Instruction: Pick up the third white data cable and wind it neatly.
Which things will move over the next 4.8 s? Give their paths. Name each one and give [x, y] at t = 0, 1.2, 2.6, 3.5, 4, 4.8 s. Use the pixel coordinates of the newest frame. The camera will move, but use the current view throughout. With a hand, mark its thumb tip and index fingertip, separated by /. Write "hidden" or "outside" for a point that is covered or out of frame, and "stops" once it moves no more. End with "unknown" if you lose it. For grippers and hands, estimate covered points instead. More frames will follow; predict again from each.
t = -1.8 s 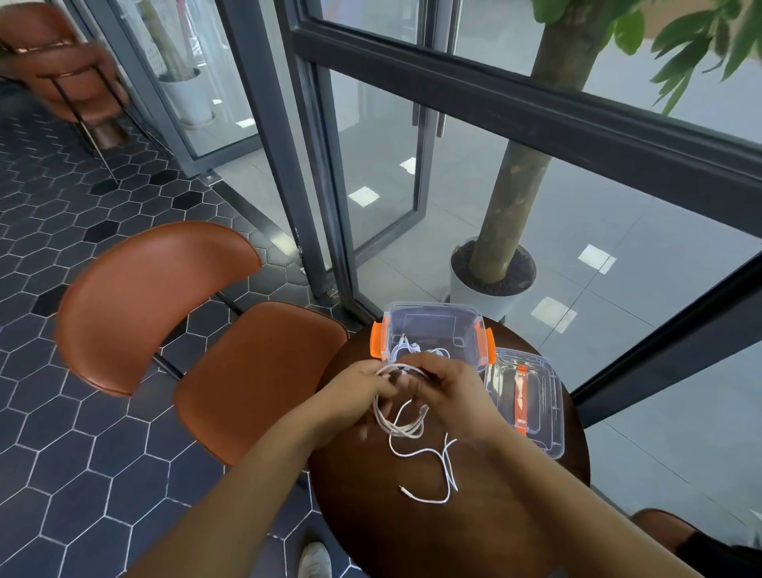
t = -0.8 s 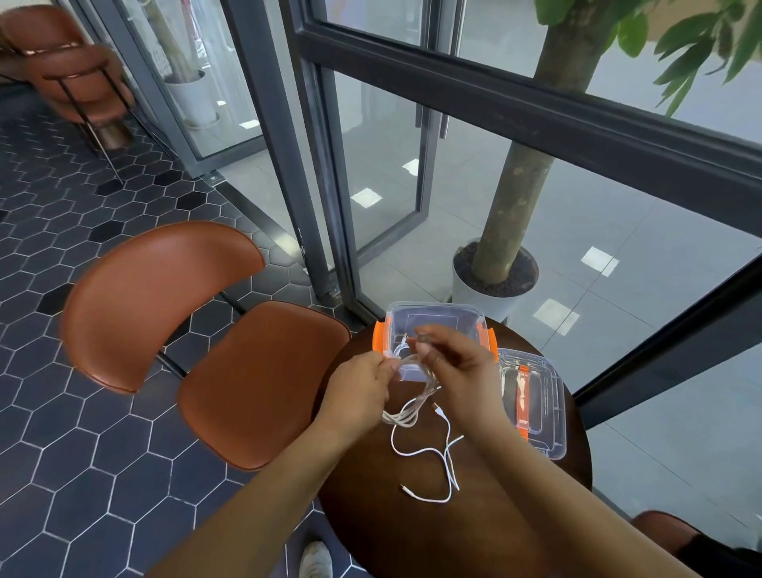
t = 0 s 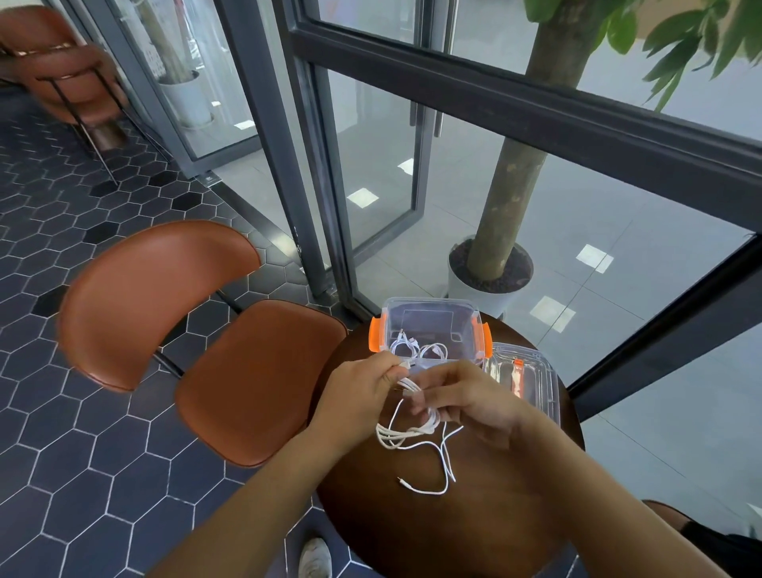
white data cable: [406, 420] [394, 400] [393, 390] [404, 380] [428, 376] [446, 333]
left hand: [401, 363]/[399, 377] [374, 365]/[400, 362] [394, 381]/[401, 351] [381, 369]/[393, 357] [406, 379]/[409, 352] [398, 349]/[394, 322]
right hand: [410, 398]/[406, 400] [401, 382]/[401, 372] [408, 358]/[401, 361] [424, 364]/[418, 372] [447, 365]/[443, 365] [465, 329]/[464, 331]

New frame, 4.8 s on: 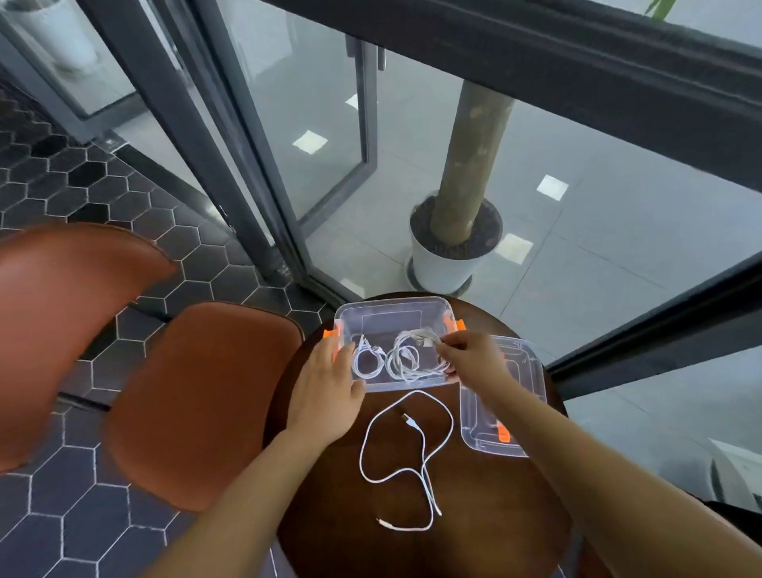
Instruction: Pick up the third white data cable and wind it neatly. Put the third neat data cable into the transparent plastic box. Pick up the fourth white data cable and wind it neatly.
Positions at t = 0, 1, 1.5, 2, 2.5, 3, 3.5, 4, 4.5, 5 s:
white data cable: [416, 355] [367, 355] stops
white data cable: [410, 459] [410, 459] [410, 459] [410, 459] [410, 459] [412, 459] [411, 463] [409, 468] [408, 456] [361, 454]
left hand: [357, 382]/[349, 346] [363, 383]/[341, 339] [361, 384]/[348, 344] [371, 448]/[368, 423] [385, 474]/[373, 441] [384, 474]/[373, 446] [422, 424]/[423, 420] [357, 379]/[376, 390] [356, 398]/[388, 407] [358, 439]/[394, 448]
right hand: [437, 345]/[436, 347] [384, 352]/[384, 349] [407, 342]/[396, 335] [444, 421]/[439, 421] [413, 454]/[427, 454] [423, 452]/[429, 454] [423, 443]/[430, 447] [431, 464]/[449, 474] [439, 459]/[444, 461] [366, 448]/[364, 444]

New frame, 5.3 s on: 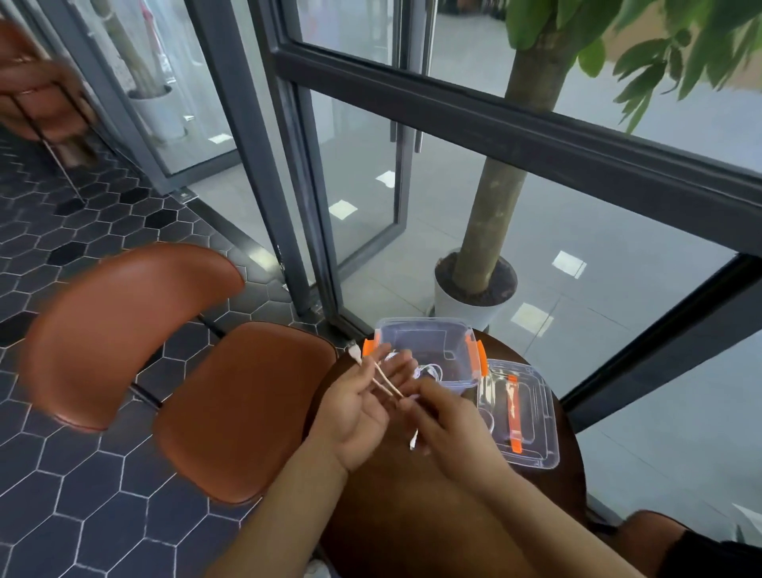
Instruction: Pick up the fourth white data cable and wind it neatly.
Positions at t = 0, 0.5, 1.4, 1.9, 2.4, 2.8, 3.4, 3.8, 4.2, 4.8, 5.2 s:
white data cable: [389, 386] [383, 406] [370, 393] [370, 381] [381, 400] [378, 399] [378, 388] [361, 369] [380, 385] [376, 395] [370, 389]
left hand: [374, 356]/[397, 346] [363, 341]/[386, 344] [369, 354]/[391, 374] [358, 345]/[375, 357] [378, 356]/[392, 375] [382, 369]/[401, 400] [372, 349]/[409, 357] [337, 318]/[355, 333] [384, 353]/[394, 380] [381, 359]/[404, 388] [364, 358]/[379, 365]
right hand: [402, 400]/[394, 400] [413, 431]/[423, 441] [389, 383]/[390, 400] [395, 408]/[384, 406] [416, 404]/[416, 410] [397, 342]/[407, 364] [387, 374]/[370, 362] [395, 409]/[390, 414] [411, 394]/[419, 397] [384, 389]/[378, 375] [397, 397]/[395, 375]

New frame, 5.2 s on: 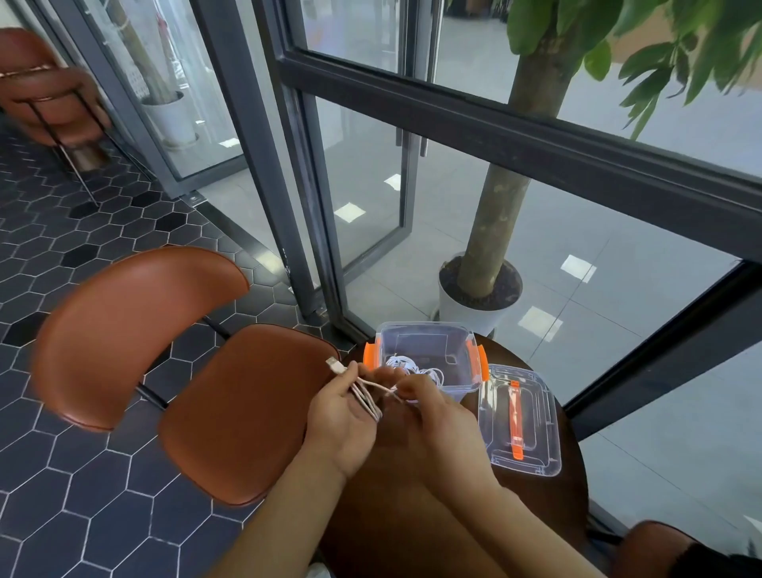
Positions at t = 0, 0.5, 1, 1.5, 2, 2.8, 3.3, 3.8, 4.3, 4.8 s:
white data cable: [366, 393] [375, 378] [388, 385] [387, 368] [389, 370] [400, 373] [406, 401] [402, 410] [405, 408] [404, 397]
left hand: [361, 362]/[375, 369] [370, 355]/[363, 378] [375, 368]/[381, 390] [369, 362]/[381, 367] [364, 365]/[380, 374] [380, 371]/[399, 381] [388, 386]/[402, 400] [385, 396]/[393, 413] [384, 391]/[390, 380] [378, 391]/[384, 368]
right hand: [392, 402]/[390, 380] [398, 386]/[385, 403] [412, 388]/[404, 403] [412, 398]/[423, 397] [449, 385]/[445, 376] [433, 396]/[422, 395] [419, 422]/[405, 413] [433, 405]/[423, 401] [418, 411]/[426, 401] [438, 401]/[435, 400]

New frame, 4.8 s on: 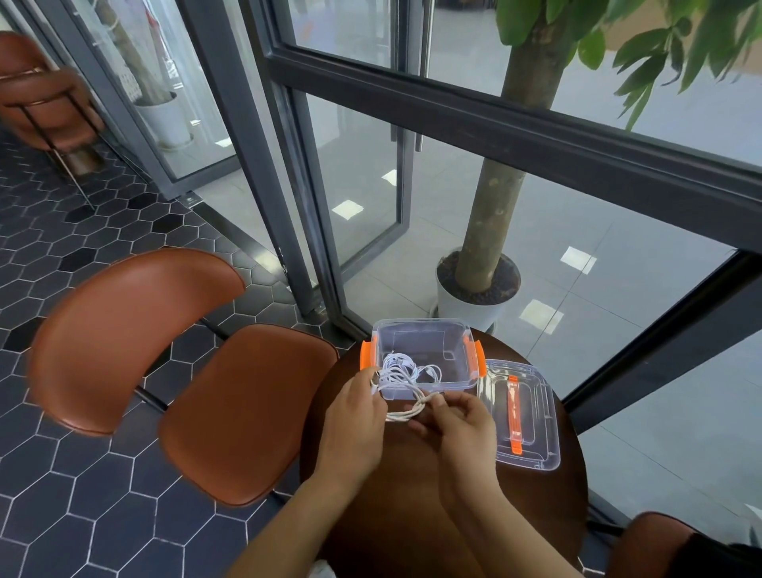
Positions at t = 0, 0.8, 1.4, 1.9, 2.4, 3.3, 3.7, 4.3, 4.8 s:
white data cable: [399, 396] [406, 400] [408, 399] [394, 396] [389, 401] [389, 397] [399, 416] [393, 419] [399, 416]
left hand: [372, 391]/[378, 367] [385, 378]/[392, 360] [393, 393]/[402, 386] [401, 395]/[384, 369] [401, 399]/[385, 376] [376, 386]/[386, 375] [387, 392]/[395, 362] [382, 400]/[396, 383] [397, 428]/[395, 388]
right hand: [433, 399]/[430, 398] [424, 388]/[428, 383] [430, 380]/[429, 372] [415, 383]/[416, 376] [411, 388]/[415, 383] [415, 388]/[418, 383] [413, 400]/[414, 383] [412, 409]/[408, 401] [417, 405]/[419, 391]

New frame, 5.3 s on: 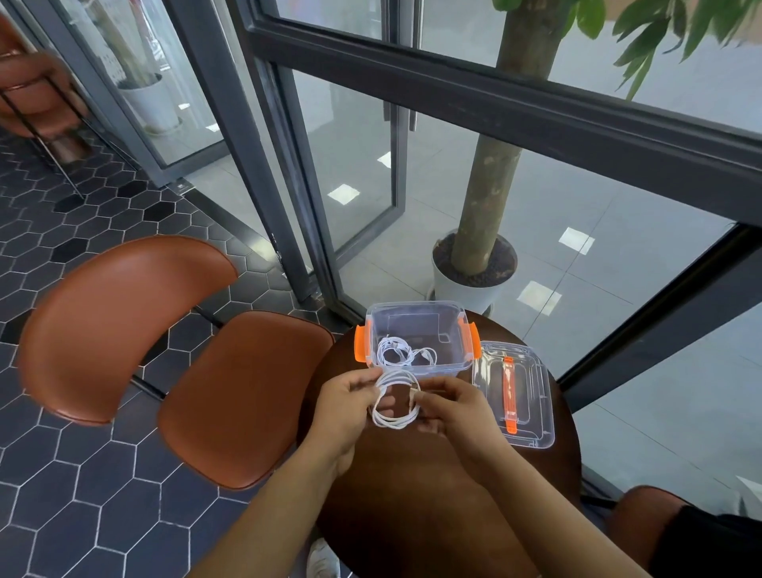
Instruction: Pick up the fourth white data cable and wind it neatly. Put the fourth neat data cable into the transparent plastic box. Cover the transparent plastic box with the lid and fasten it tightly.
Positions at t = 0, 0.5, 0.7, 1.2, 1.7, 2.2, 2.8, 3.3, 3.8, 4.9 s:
white data cable: [395, 398] [418, 393] [429, 385] [423, 349] [423, 341] [427, 354] stops
clear lid with orange handle: [510, 394] [510, 394] [510, 394] [510, 394] [510, 394] [510, 394] [510, 394] [510, 394] [510, 394] [533, 379]
left hand: [381, 397]/[387, 375] [384, 395]/[394, 372] [368, 390]/[372, 370] [356, 404]/[341, 382] [377, 391]/[355, 372] [376, 392]/[353, 374] [377, 392]/[354, 373] [371, 395]/[351, 376] [434, 403]/[428, 391] [500, 400]/[498, 399]
right hand: [416, 396]/[412, 388] [441, 388]/[438, 385] [451, 379]/[447, 375] [439, 347]/[437, 344] [435, 333]/[430, 330] [438, 336]/[430, 336] [431, 338]/[424, 334] [438, 326]/[432, 324] [505, 368]/[500, 366] [566, 370]/[560, 381]

